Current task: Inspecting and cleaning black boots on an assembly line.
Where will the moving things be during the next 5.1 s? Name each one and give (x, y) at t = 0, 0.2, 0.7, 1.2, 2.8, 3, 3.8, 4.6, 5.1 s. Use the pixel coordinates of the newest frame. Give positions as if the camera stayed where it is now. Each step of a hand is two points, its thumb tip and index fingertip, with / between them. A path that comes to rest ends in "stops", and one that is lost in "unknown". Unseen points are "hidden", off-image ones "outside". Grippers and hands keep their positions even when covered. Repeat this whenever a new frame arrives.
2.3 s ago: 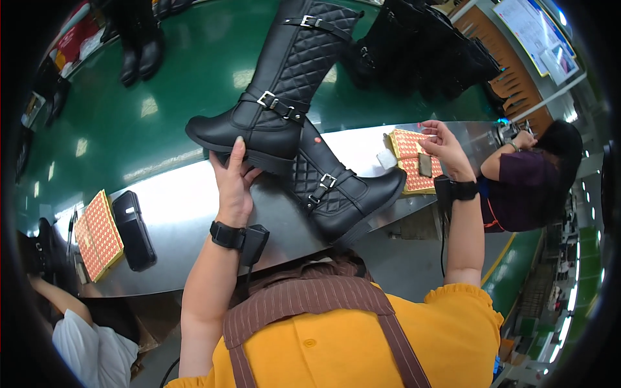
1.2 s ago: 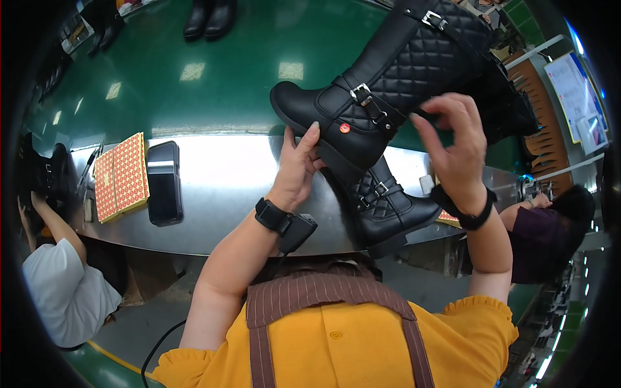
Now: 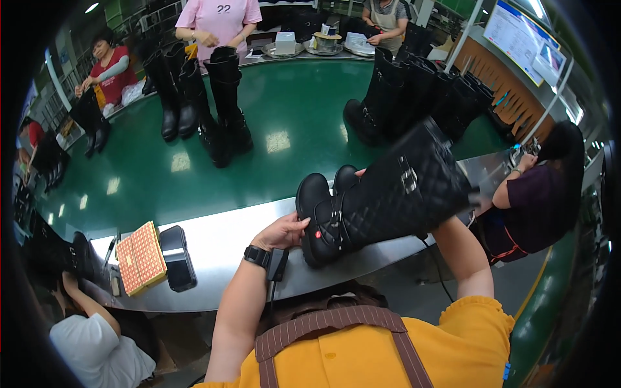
black quilted tall boot: (378, 204) (375, 209) (362, 195) (321, 112) (271, 83) stops
black quilted tall boot: (347, 181) (351, 180) (355, 236) (351, 166) (297, 84) stops
black quilted tall boot: (376, 99) (376, 99) (376, 99) hidden (360, 91) (350, 123) (237, 203) (268, 192) (261, 208)
black quilted tall boot: hidden hidden hidden hidden (386, 104) (392, 142) (417, 183) stops
small round red sticker: (318, 234) (313, 233) (313, 229) (297, 173) hidden hidden hidden hidden hidden
left hand: (306, 217)/(315, 205) (306, 218)/(311, 199) (308, 215)/(313, 196) (271, 195)/(281, 192) (280, 199)/(276, 188) (333, 224)/(290, 169) (268, 242)/(263, 233) (307, 262)/(280, 236) (272, 232)/(167, 266)
right hand: (377, 204)/(364, 191) (388, 204)/(378, 191) (407, 244)/(421, 173) (365, 40)/(375, 42) (378, 73)/(391, 69) (390, 95)/(406, 80) (391, 220)/(394, 211) (341, 254)/(344, 246) (312, 256)/(312, 252)

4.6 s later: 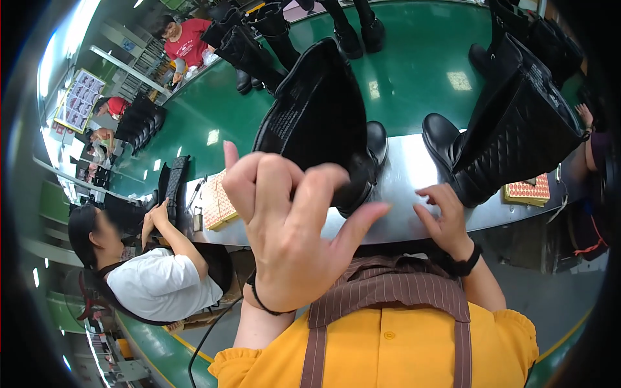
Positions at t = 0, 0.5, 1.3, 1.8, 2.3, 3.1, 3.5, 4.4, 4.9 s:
black quilted tall boot: (325, 126) (335, 146) (341, 139) (325, 132) (325, 132) (325, 132) (328, 133) (319, 119) (336, 152)
black quilted tall boot: (500, 131) (500, 131) (500, 131) (500, 131) (508, 124) (496, 120) (476, 126) (426, 92) (402, 126)
left hand: (362, 207)/(327, 172) (330, 170)/(202, 196) (373, 216)/(365, 200) (360, 225)/(331, 214) (452, 181)/(449, 188) (411, 238)/(396, 234) (370, 207)/(357, 181) (350, 138)/(362, 128) (367, 172)/(373, 166)
right hand: (420, 208)/(424, 199) (392, 204)/(394, 200) (407, 156)/(398, 189) (478, 206)/(512, 194) (468, 196)/(473, 179) (461, 196)/(465, 169) (431, 198)/(435, 182) (425, 130)/(404, 126) (404, 145)/(401, 109)

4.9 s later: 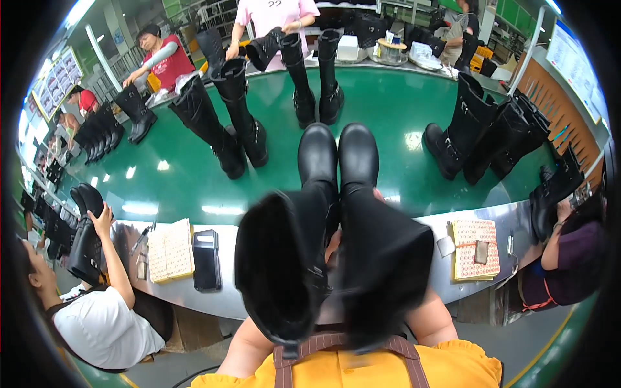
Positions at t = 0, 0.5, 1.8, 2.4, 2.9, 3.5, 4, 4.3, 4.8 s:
black quilted tall boot: (296, 233) (279, 220) (297, 287) (324, 294) (313, 294) (291, 150) (305, 160) (309, 162) (311, 151)
black quilted tall boot: (374, 233) (334, 256) (382, 308) (400, 309) (399, 303) (365, 161) (369, 160) (368, 163) (372, 151)
left hand: (323, 252)/(328, 244) (302, 262)/(310, 255) (307, 237)/(333, 228) (308, 234)/(341, 225) (307, 232)/(343, 222) (293, 207)/(321, 198) (287, 203)/(310, 193) (288, 204)/(311, 194) (292, 206)/(313, 195)
right hand: (366, 236)/(368, 200) (392, 207)/(375, 197) (372, 187)/(386, 155) (369, 183)/(388, 148) (399, 210)/(365, 212) (412, 213)/(385, 206) (408, 209)/(388, 201) stops

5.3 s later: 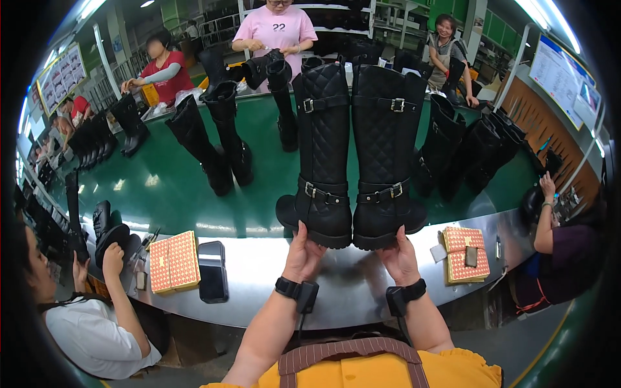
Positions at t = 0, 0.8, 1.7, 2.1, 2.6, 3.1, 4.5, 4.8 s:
black quilted tall boot: (322, 160) (395, 247) (371, 98) (366, 115) stops
black quilted tall boot: (385, 160) (358, 300) (340, 102) (344, 117) stops
black quilted tall boot: (437, 145) (437, 145) (437, 145) (437, 145) (437, 145) (433, 150) (293, 213) (296, 223)
black quilted tall boot: hidden hidden hidden (447, 160) (447, 160) (455, 168) (436, 230) (444, 221)
left hand: (299, 222)/(309, 212) (351, 241)/(372, 241) (323, 245)/(332, 244) (320, 240)/(329, 240) (319, 235)/(328, 236) (321, 235)/(329, 237) (314, 271)/(315, 258) (308, 286)/(281, 252)
right hand: (404, 226)/(386, 220) (407, 271)/(384, 232) (346, 142)/(360, 126) (350, 203)/(351, 187) (442, 131)/(454, 111) (461, 131)/(475, 122) (387, 286)/(407, 268) (408, 276)/(418, 261)

